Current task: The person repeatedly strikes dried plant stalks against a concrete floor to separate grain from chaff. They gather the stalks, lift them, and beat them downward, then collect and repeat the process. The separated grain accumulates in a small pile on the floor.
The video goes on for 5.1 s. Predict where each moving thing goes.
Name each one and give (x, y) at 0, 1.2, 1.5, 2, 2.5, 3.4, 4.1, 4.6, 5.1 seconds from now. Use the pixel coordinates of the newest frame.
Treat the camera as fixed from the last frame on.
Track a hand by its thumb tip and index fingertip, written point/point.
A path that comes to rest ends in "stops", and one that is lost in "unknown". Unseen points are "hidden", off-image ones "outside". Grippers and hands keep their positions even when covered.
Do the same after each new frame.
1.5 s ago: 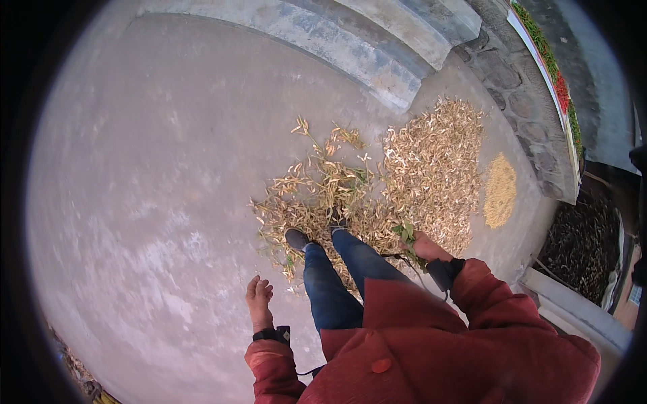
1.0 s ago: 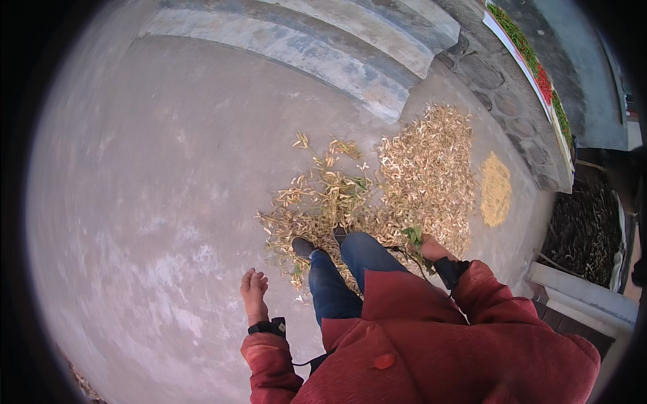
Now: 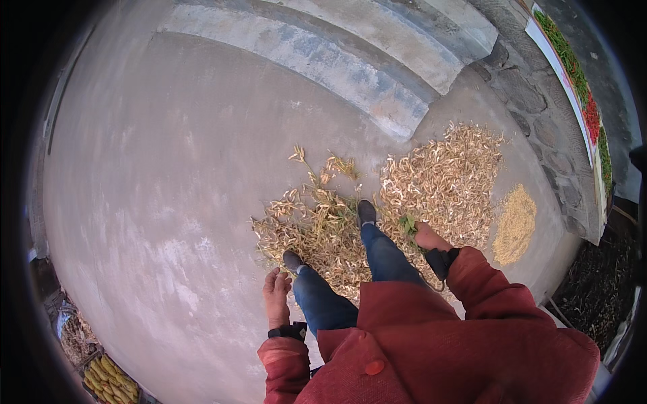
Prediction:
bunch of green leaves: (407, 226) (357, 210) (354, 214) (359, 211) (364, 202) (350, 207) (355, 198) (345, 227) (355, 213)
left hand: (282, 277)/(279, 269) (349, 230)/(351, 228) (351, 227)/(352, 225) (346, 224)/(349, 223) unknown
right hand: (406, 234)/(404, 226) (359, 212)/(357, 211) (358, 216)/(358, 215) (361, 213)/(358, 211) (358, 200)/(361, 200) (342, 213)/(352, 212) (350, 201)/(351, 202) (353, 222)/(353, 223) (360, 213)/(358, 211)

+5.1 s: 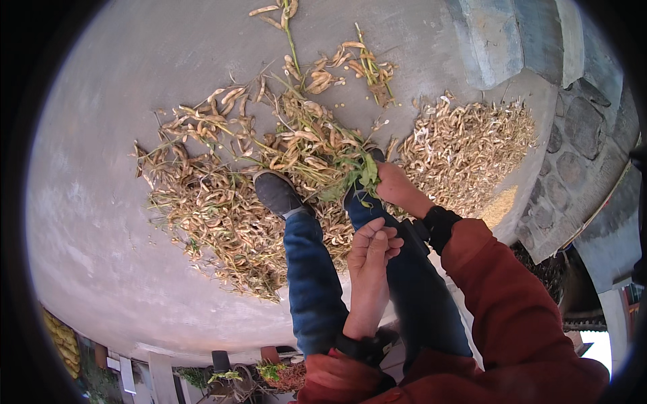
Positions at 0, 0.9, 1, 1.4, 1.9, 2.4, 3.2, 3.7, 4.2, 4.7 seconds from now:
bunch of green leaves: (360, 175) (407, 288) (409, 293) (458, 279) (499, 197) (390, 98) (436, 123) (401, 220) (413, 198) (411, 157)
thin soybean stalk with pods: hidden (341, 214) (340, 235) (294, 242) (299, 217) hidden hidden hidden hidden hidden
short yellow-green soybean stalk with pods: (372, 68) (372, 68) (372, 68) (372, 68) (372, 68) (371, 66) (400, 85) (386, 177) (319, 214) (296, 186)
right hand: (373, 180)/(367, 171) (398, 306)/(399, 305) (400, 309)/(394, 304) (438, 288)/(435, 290) (500, 183)/(494, 186) (382, 99)/(388, 95) (427, 111)/(423, 107) (391, 228)/(375, 204) (406, 189)/(398, 183) (405, 157)/(407, 156)

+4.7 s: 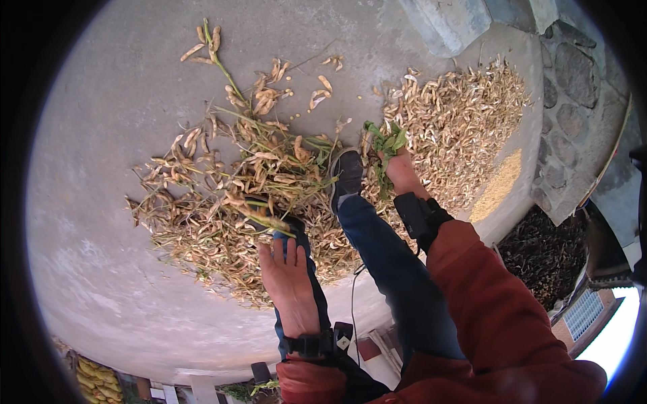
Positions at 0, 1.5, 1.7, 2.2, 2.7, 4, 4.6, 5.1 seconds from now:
bunch of green leaves: (384, 149) (386, 144) (405, 154) (430, 136) (528, 270) (474, 333) (344, 219) (323, 184)
left hand: (260, 247)/(271, 238) (280, 241)/(288, 229) (279, 235)/(286, 225) (289, 231)/(294, 221) (318, 283)/(327, 270) (243, 348)/(248, 338) (327, 331)/(315, 320) (322, 348)/(313, 337)
right hand: (377, 151)/(380, 148) (374, 145)/(373, 133) (391, 155)/(387, 145) (424, 126)/(407, 127) (513, 270)/(504, 270) (454, 356)/(441, 333) (351, 223)/(349, 205) (327, 189)/(331, 191)

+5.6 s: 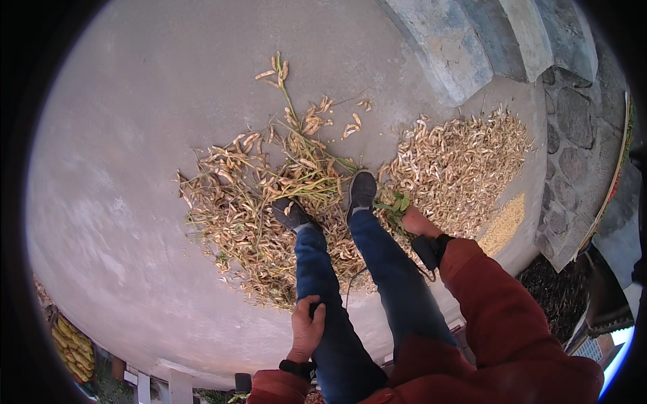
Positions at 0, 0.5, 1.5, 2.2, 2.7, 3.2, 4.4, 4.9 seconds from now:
bunch of green leaves: (395, 210) (460, 269) (497, 261) (480, 240) (340, 179) (267, 259) (274, 344) (206, 341)
left hand: (322, 307)/(318, 300) (280, 332)/(280, 322) (259, 402)/(258, 388) (286, 391)/(286, 381) (337, 395)/(335, 383) (373, 375)/(370, 365) (372, 369)/(372, 361) (372, 375)/(371, 367)
right hand: (395, 217)/(393, 213) (453, 282)/(451, 275) (484, 271)/(485, 267) (456, 253)/(459, 244) (343, 206)/(352, 199) (289, 269)/(287, 263) (300, 349)/(297, 337) (226, 346)/(220, 337)

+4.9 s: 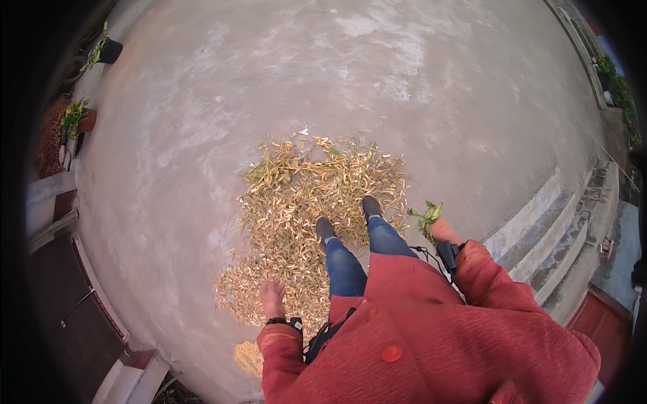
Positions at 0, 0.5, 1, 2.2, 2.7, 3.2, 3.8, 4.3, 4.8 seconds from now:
bunch of green leaves: (429, 218) (363, 212) (269, 232) (288, 189) (284, 194) (302, 201) (309, 203) stops
small green leaf: (333, 151) (333, 151) (333, 151) (333, 151) (333, 151) (333, 151) (337, 152) (318, 183) hidden
left hand: (272, 280)/(272, 277) (305, 233)/(303, 220) (280, 222)/(295, 215) (283, 178)/(289, 181) (284, 180)/(286, 186) (306, 194)/(304, 195) (318, 195)/(318, 195) (320, 192)/(319, 190) (316, 194)/(315, 196)
right hand: (421, 223)/(424, 222) (351, 216)/(350, 210) (283, 230)/(289, 225) (320, 195)/(302, 182) (349, 159)/(347, 157) (344, 156)/(345, 152) (341, 154)/(342, 152) (323, 187)/(317, 186) (350, 183)/(352, 182)

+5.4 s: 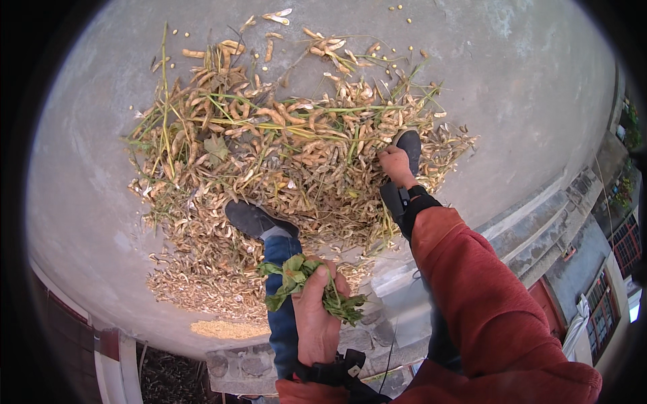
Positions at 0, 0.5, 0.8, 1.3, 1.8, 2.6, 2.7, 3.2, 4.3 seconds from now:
bunch of green leaves: (306, 285) (312, 281) (316, 272) (287, 279) (278, 286) (280, 288) (279, 286) (285, 277) (337, 358)
pale green leaf with stem: (381, 154) (383, 169) (331, 232) hidden hidden hidden hidden hidden hidden
soybean stalk with pods and green leaves: hidden hidden hidden hidden (271, 99) (280, 97) (278, 102) (274, 154) (318, 326)
left hand: (324, 267)/(318, 264) (329, 260)/(324, 254) (338, 259)/(325, 239) (291, 260)/(296, 259) (286, 268)/(289, 268) (291, 274)/(294, 268) (290, 274)/(294, 267) (289, 265)/(291, 251) (349, 351)/(339, 334)
right hand: (378, 153)/(380, 157) (393, 186)/(397, 191) (352, 261)/(354, 254) (283, 163)/(275, 154) (277, 128)/(268, 109) (280, 120)/(281, 114) (279, 124)/(281, 120) (331, 187)/(330, 191) (395, 387)/(389, 376)

